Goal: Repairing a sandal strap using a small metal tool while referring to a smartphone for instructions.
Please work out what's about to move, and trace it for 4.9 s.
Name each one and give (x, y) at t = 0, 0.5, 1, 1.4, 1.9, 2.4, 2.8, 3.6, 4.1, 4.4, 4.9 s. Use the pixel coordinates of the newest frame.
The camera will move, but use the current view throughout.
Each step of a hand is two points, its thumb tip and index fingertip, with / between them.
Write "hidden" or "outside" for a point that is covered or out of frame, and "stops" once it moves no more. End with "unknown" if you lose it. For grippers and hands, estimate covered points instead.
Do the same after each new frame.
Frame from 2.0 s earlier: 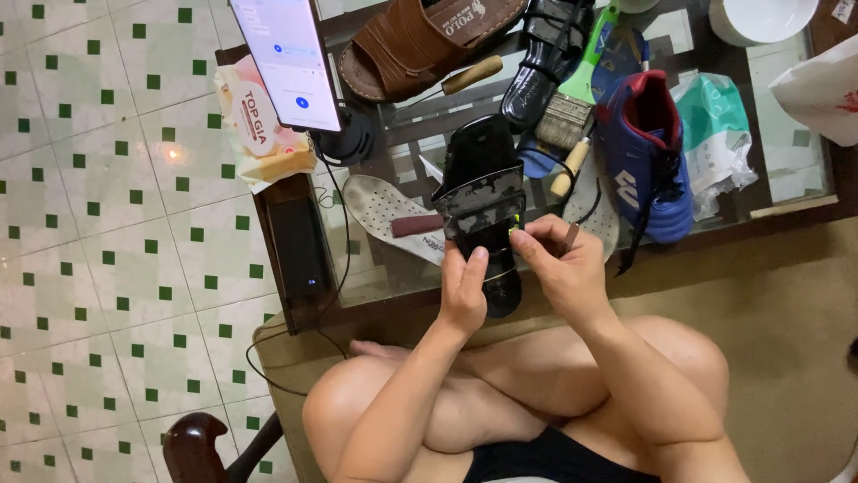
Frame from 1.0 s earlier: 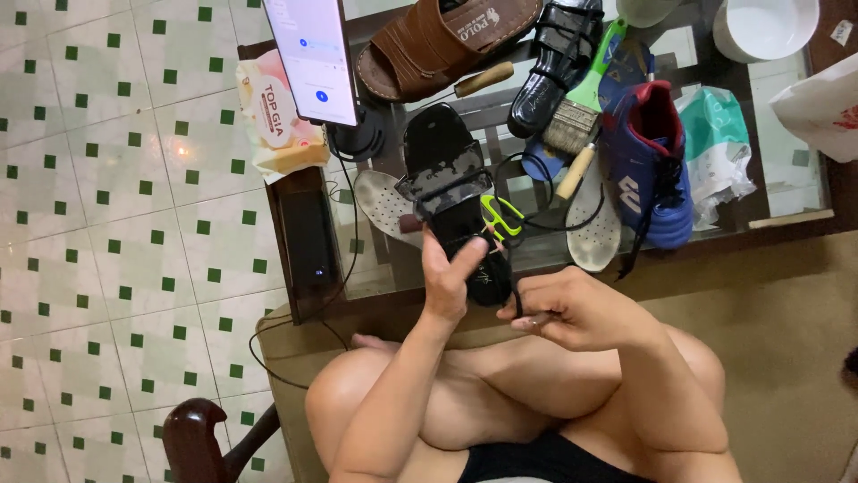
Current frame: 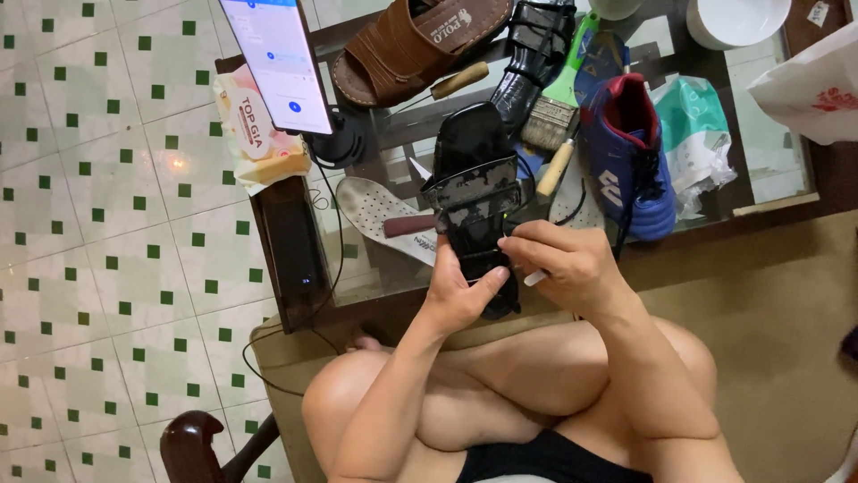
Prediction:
black sandal with worn grey strap: (479, 208) (482, 208) (478, 210) (474, 209) (483, 215) (484, 215) (486, 216) (478, 212) (475, 210) (471, 214) (461, 212)
metal tweezers: (544, 272) (525, 277) (527, 286) (532, 287) (619, 260) (567, 289) (566, 279) (534, 285) (516, 283) (550, 285) (553, 280)
black cord lace: (563, 219) (573, 217) (564, 219) (565, 222) (552, 224) (555, 224) (555, 223) (550, 226) (544, 229) stops
left hand: (501, 272)/(478, 227) (494, 268)/(477, 232) (494, 253)/(471, 227) (489, 246)/(466, 223) (489, 258)/(478, 239) (481, 261)/(472, 240) (487, 264)/(475, 239) (489, 243)/(479, 230) (472, 236)/(473, 220) (439, 231)/(463, 226) (428, 236)/(457, 222)
right hand: (519, 244)/(504, 243) (510, 248)/(503, 239) (507, 257)/(505, 258) (506, 250)/(503, 257) (667, 264)/(589, 250) (561, 302)/(533, 278) (564, 281)/(530, 271) (514, 286)/(510, 272) (502, 283)/(503, 272) (540, 292)/(522, 265) (566, 279)/(526, 263)

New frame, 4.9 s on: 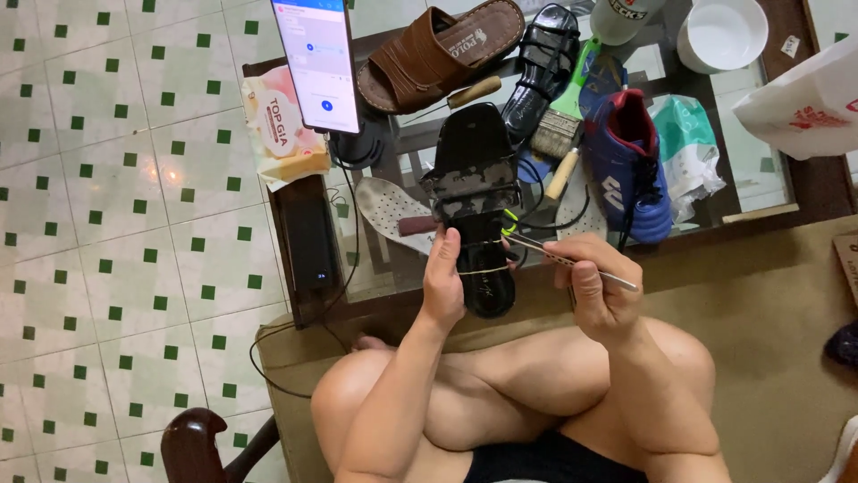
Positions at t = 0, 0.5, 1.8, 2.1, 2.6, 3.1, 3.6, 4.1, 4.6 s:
black sandal with worn grey strap: (479, 208) (473, 202) (475, 205) (475, 205) (476, 205) (483, 203) (473, 202) (473, 204) (462, 239)
metal tweezers: (571, 263) (564, 254) (567, 240) (566, 243) (559, 250) (554, 255) (559, 244) (557, 245) (528, 285)
black cord lace: (550, 225) (544, 221) (544, 210) (543, 210) (543, 209) (544, 209) (542, 218) (540, 209) (535, 242)
left hand: (447, 230)/(474, 218) (468, 236)/(460, 200) (473, 234)/(452, 204) (466, 239)/(452, 210) (475, 239)/(465, 207) (479, 233)/(480, 211) (461, 226)/(469, 217) (471, 231)/(459, 203) (463, 257)/(448, 233)
right hand: (584, 260)/(545, 249) (583, 246)/(540, 240) (552, 231)/(528, 232) (555, 232)/(527, 233) (544, 239)/(519, 237) (536, 250)/(523, 227) (556, 234)/(524, 227) (556, 238)/(518, 227) (515, 277)/(495, 262)

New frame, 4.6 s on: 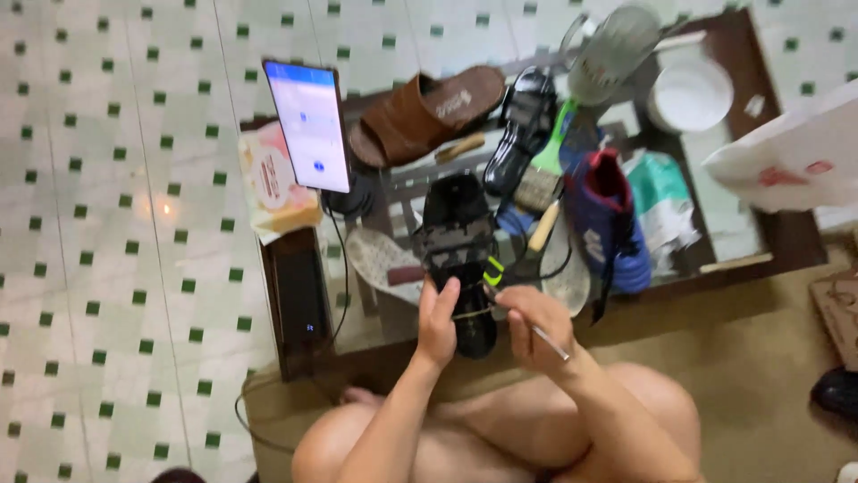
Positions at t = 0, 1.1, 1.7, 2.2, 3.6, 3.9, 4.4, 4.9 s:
black sandal with worn grey strap: (460, 260) (450, 251) (464, 240) (462, 228) (488, 233) (488, 239) (476, 238) (483, 241)
metal tweezers: (528, 323) (529, 299) (555, 297) (565, 280) (562, 293) (606, 270) (563, 277) (562, 273)
black cord lace: (536, 276) (528, 260) (511, 252) (524, 247) (533, 230) (533, 233) (523, 243) (523, 245)
left hand: (460, 281)/(446, 253) (452, 274)/(434, 243) (454, 267)/(458, 242) (447, 251)/(458, 240) (474, 259)/(481, 237) (472, 253)/(478, 249) (456, 253)/(471, 254) (458, 252)/(472, 258)
right hand: (514, 314)/(494, 295) (517, 300)/(503, 274) (542, 296)/(525, 271) (564, 273)/(529, 268) (548, 291)/(539, 265) (599, 261)/(572, 249) (564, 275)/(527, 264) (576, 275)/(530, 265)

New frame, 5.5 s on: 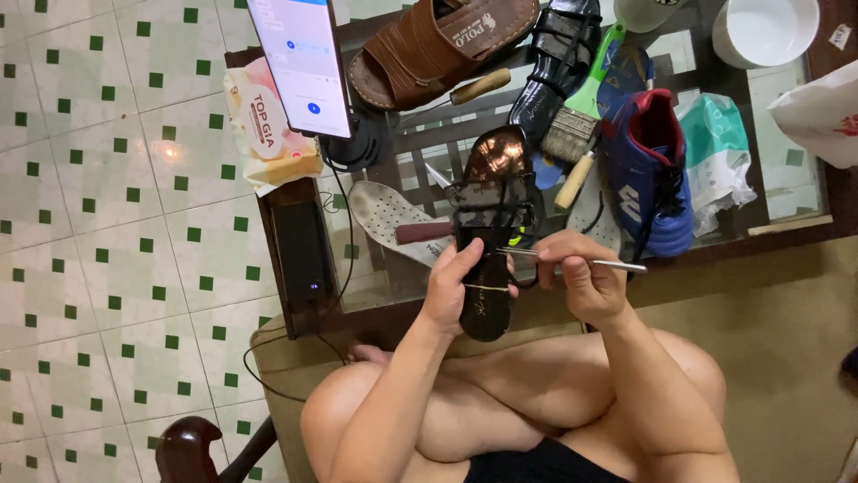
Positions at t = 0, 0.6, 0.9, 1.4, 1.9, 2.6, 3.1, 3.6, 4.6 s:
black sandal with worn grey strap: (493, 228) (511, 235) (503, 234) (485, 220) (499, 231) (488, 235) (492, 233) (498, 242) (478, 234)
metal tweezers: (571, 259) (618, 268) (648, 248) (577, 262) (547, 262) hidden hidden hidden hidden
black cord lace: (536, 225) (563, 228) (568, 209) (556, 215) (581, 237) (578, 230) (585, 220) (648, 238) (613, 175)
left hand: (473, 242)/(485, 246) (502, 251)/(498, 248) (498, 247)/(496, 243) (482, 253)/(478, 233) (514, 267)/(493, 246) (490, 255)/(490, 244) (497, 262)/(486, 245) (500, 272)/(490, 258) (495, 263)/(477, 252)
right hand: (575, 259)/(538, 259) (607, 266)/(592, 244) (643, 232)/(620, 227) (572, 242)/(555, 244) (528, 251)/(536, 274) (639, 218)/(639, 206) (528, 247)/(535, 262) (851, 191)/(817, 212) (692, 192)/(673, 211)

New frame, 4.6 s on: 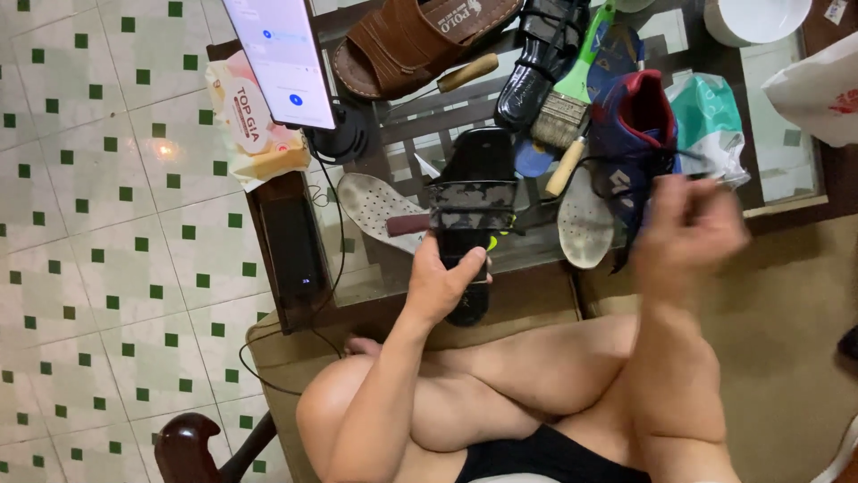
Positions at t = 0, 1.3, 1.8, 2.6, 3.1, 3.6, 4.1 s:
metal tweezers: hidden (508, 286) (531, 255) (514, 281) (536, 246) (540, 241) (532, 248)
black cord lace: (610, 161) (607, 187) stops
left hand: (490, 253)/(472, 243) (473, 254)/(462, 213) (492, 267)/(476, 222) (498, 279)/(481, 233) (505, 269)/(479, 236) (507, 261)/(487, 230) (506, 265)/(484, 238)
right hand: (690, 176)/(671, 197) (501, 258)/(491, 259) (510, 249)/(508, 245) (511, 259)/(515, 250) (523, 238)/(514, 230) (522, 232)/(514, 232) (520, 248)/(513, 233)

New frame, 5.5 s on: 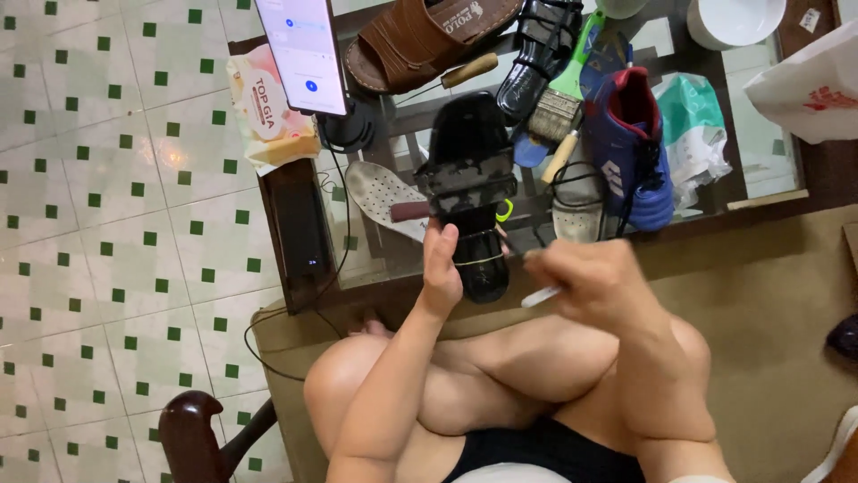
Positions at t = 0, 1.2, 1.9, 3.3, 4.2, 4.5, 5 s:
black sandal with worn grey strap: (472, 196) (469, 182) (477, 195) (482, 199) (499, 208) (507, 212) (510, 209)
metal tweezers: (548, 293) (649, 232) (562, 251) (551, 265) (553, 268) (542, 273) (533, 263)
black cord lace: (576, 190) (573, 190) (560, 205) (551, 208) (566, 195) (570, 193) (576, 197)
left hand: (453, 230)/(468, 199) (494, 238)/(480, 197) (485, 242)/(478, 213) (490, 253)/(480, 216) (508, 270)/(493, 224) (513, 268)/(496, 216) (515, 261)/(498, 219)
right hand: (552, 277)/(542, 287) (653, 215)/(605, 213) (535, 258)/(523, 235) (531, 272)/(509, 239) (531, 234)/(519, 225) (531, 225)/(525, 231) (531, 239)/(528, 238)

